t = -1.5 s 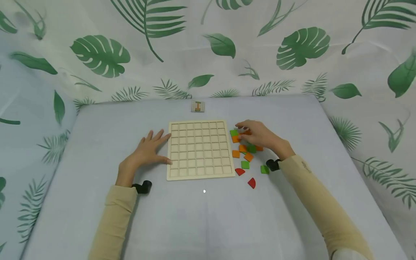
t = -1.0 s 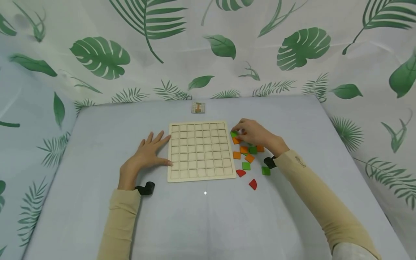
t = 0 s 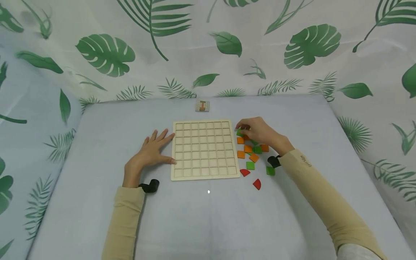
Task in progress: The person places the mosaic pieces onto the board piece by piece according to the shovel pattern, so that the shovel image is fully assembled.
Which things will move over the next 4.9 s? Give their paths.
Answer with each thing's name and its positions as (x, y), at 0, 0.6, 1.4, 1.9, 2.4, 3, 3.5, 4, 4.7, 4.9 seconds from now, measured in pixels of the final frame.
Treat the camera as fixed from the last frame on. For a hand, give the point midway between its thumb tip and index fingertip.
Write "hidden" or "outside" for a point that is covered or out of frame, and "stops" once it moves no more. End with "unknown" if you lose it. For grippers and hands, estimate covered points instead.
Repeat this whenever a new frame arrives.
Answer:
green square tile: (240, 133) (238, 131) (230, 125) (223, 123) (217, 124) (212, 123) stops
right hand: (245, 131) (247, 130) (239, 125) (231, 122) (225, 124) (220, 123) stops

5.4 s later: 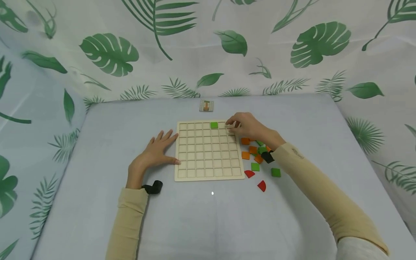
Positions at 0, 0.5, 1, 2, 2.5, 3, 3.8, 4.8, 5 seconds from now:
green square tile: (260, 143) hidden hidden (262, 142) (260, 140) (253, 137) (241, 132) (223, 127) (220, 126)
right hand: (234, 128) (248, 133) (259, 138) (266, 143) (266, 139) (262, 137) (251, 131) (232, 126) (230, 125)

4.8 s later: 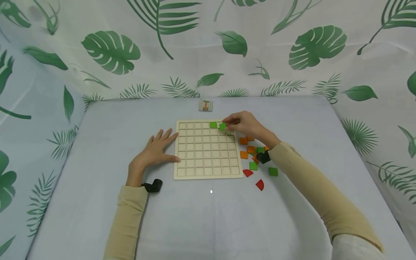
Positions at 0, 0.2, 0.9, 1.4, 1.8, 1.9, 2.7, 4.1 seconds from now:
green square tile: (222, 126) (220, 125) (210, 123) (206, 123) stops
right hand: (231, 126) (229, 124) (218, 123) (214, 123) (213, 124) (213, 124) (214, 124) (231, 128)

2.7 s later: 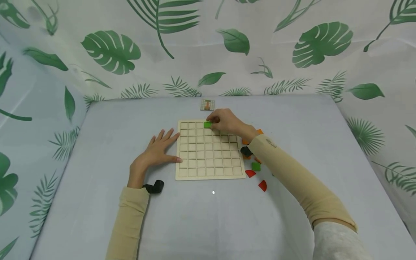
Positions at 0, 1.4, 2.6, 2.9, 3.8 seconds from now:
right hand: (215, 124) (233, 128) (262, 132) (264, 135) (270, 151)

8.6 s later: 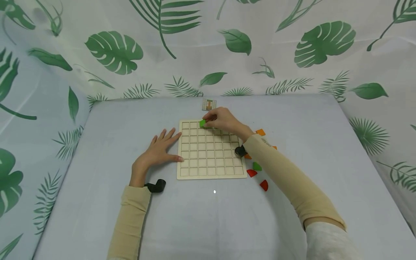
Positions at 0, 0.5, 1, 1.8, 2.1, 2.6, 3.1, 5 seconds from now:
right hand: (211, 122) (208, 123) (209, 124) (209, 124) (211, 124) (216, 125) (224, 126) (252, 141)

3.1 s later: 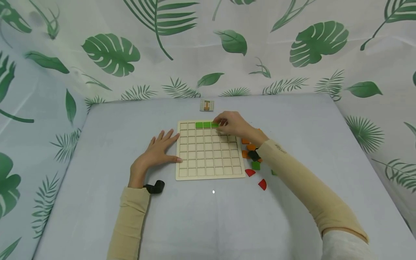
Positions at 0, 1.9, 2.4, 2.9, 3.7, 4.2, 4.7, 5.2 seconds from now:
orange square tile: (244, 142) (245, 139) (245, 138) (244, 137) (238, 133) (230, 130) (224, 129) (218, 128)
right hand: (222, 126) (250, 140) (250, 138) (249, 136) (245, 132) (239, 130) (233, 129) (226, 128)

